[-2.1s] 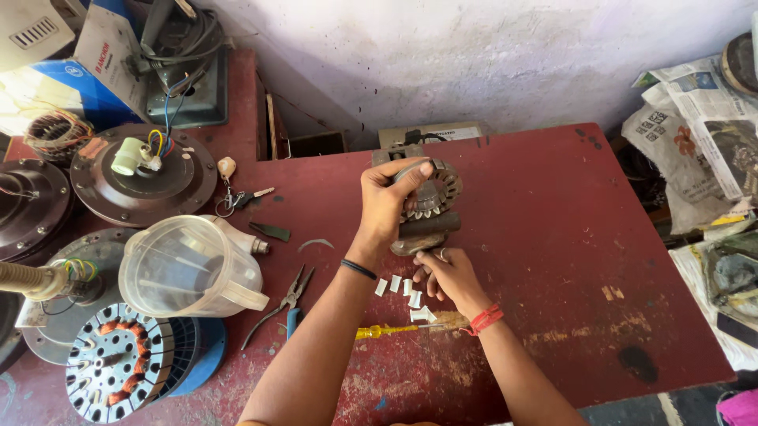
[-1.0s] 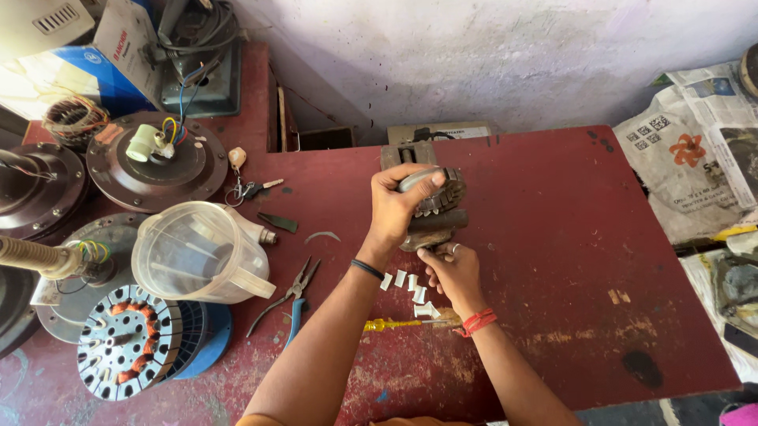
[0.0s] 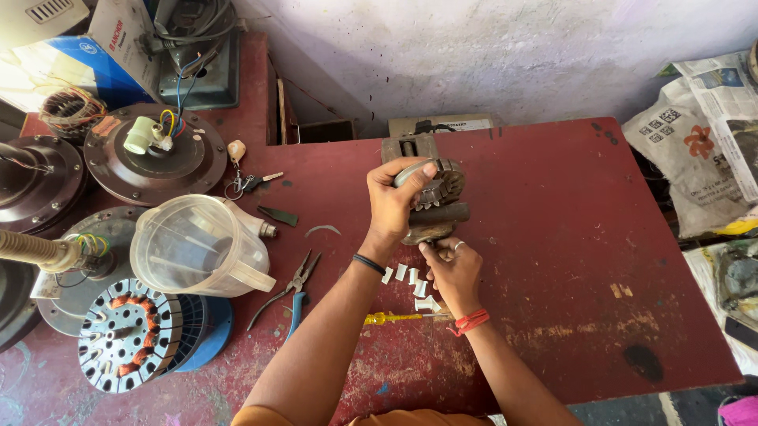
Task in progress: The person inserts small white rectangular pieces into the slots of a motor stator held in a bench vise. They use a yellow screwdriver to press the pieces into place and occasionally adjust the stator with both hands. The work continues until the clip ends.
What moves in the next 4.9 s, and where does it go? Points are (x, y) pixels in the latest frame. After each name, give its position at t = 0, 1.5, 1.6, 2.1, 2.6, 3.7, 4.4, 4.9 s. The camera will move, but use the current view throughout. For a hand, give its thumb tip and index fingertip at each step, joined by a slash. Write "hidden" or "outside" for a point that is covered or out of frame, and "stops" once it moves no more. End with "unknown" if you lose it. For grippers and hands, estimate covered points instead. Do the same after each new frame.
yellow screwdriver: (403, 317) (403, 317) (403, 317) (403, 317) (403, 317) (403, 317) (403, 317) (378, 319)
right hand: (423, 246)/(430, 252) (425, 240)/(428, 245) (423, 245)/(428, 249) (423, 244)/(431, 248) (427, 243)/(427, 253) (458, 335)/(454, 308) (401, 305)/(396, 286) (382, 323)/(375, 310)

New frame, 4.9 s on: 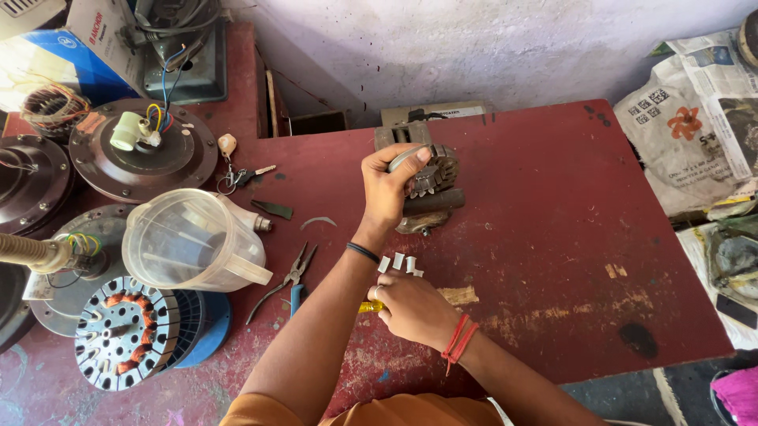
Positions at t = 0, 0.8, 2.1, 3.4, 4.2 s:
yellow screwdriver: (379, 306) (452, 254) (382, 282) (527, 220) (362, 273)
left hand: (425, 152)/(426, 155) (426, 152)/(428, 158) (427, 156)/(431, 157) (433, 164)/(435, 159) (432, 165)/(434, 160)
right hand: (383, 311)/(376, 298) (450, 266)/(454, 257) (396, 274)/(391, 262) (516, 221)/(514, 216) (364, 281)/(355, 264)

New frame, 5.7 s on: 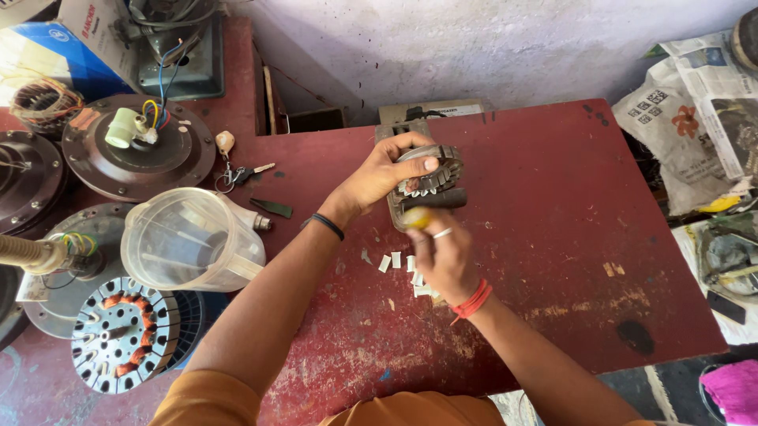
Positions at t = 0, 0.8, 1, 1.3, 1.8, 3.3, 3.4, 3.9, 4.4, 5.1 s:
yellow screwdriver: (420, 225) (518, 218) (380, 281) (361, 271) (360, 267) (506, 220) (513, 220) (371, 280) (364, 271) (356, 255)
right hand: (414, 226)/(416, 221) (494, 216)/(493, 212) (390, 279)/(378, 266) (373, 278)/(354, 259) (375, 273)/(356, 255) (508, 211)/(503, 213) (513, 212)/(510, 212) (376, 286)/(368, 272) (370, 278)/(359, 261) (364, 261)/(358, 248)

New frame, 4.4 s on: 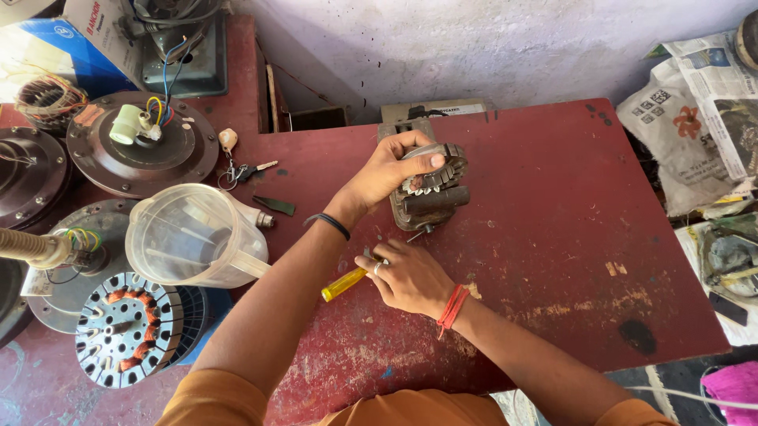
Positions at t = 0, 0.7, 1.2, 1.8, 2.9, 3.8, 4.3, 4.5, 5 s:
yellow screwdriver: (366, 269) (358, 253) (369, 248) (443, 222) (499, 210) (508, 215) (523, 216) (512, 228) (541, 248)
left hand: (440, 160)/(435, 161) (442, 160)/(437, 161) (445, 166)/(440, 165) (444, 160)/(442, 159) (443, 158)/(443, 163) (444, 159)/(444, 165) (380, 198)/(379, 192) (407, 252)/(402, 228) (406, 252)/(406, 240)
right hand: (372, 275)/(361, 259) (366, 259)/(361, 246) (379, 254)/(376, 236) (432, 220)/(433, 215) (474, 206)/(463, 189) (494, 202)/(471, 198) (512, 221)/(516, 220) (499, 230)/(510, 220) (412, 280)/(419, 253)

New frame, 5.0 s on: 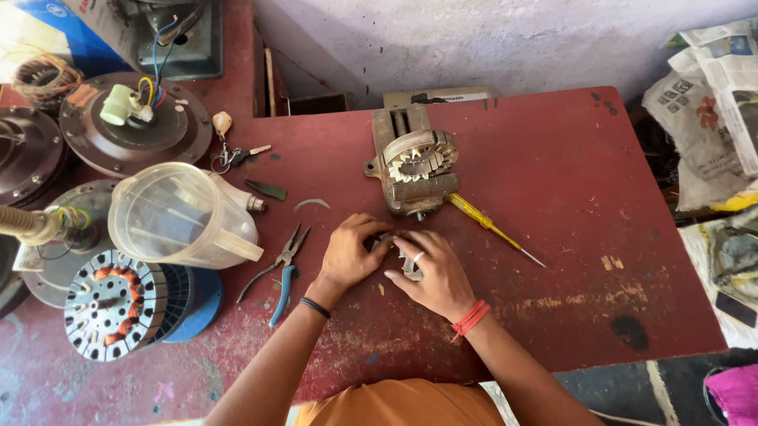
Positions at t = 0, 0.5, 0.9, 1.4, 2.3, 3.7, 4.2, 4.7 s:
yellow screwdriver: (490, 226) (490, 226) (490, 226) (490, 226) (490, 226) (490, 226) (487, 241) (503, 255)
left hand: (387, 240)/(388, 228) (384, 237)/(382, 229) (374, 231)/(371, 220) (368, 236)/(370, 228) (360, 239)/(369, 224) (358, 232)/(368, 222) (369, 236)/(373, 225) (369, 237)/(372, 227)
right hand: (391, 268)/(400, 241) (417, 249)/(411, 236) (417, 175)/(438, 137) (404, 155)/(409, 129) (425, 156)/(432, 119) (438, 248)/(438, 240) (489, 236)/(491, 227) (488, 242)/(476, 244)

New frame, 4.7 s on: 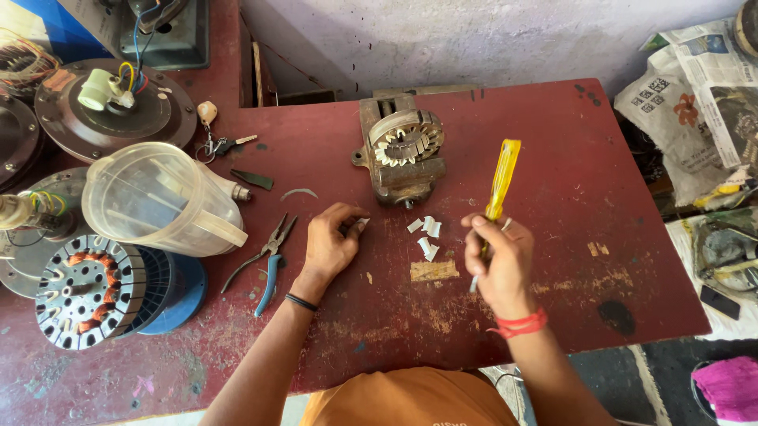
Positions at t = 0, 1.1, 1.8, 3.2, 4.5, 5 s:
yellow screwdriver: (494, 213) (405, 292) (392, 282) (409, 253) (408, 273) (420, 280)
small white rectangular piece: (362, 224) (367, 228) (369, 231) stops
left hand: (362, 224)/(365, 214) (357, 228)/(364, 223) (358, 233)/(365, 221) stops
right hand: (480, 225)/(469, 227) (378, 271)/(387, 270) (381, 253)/(378, 238) (384, 241)/(386, 235) (385, 246)/(390, 245) (387, 245)/(391, 243)

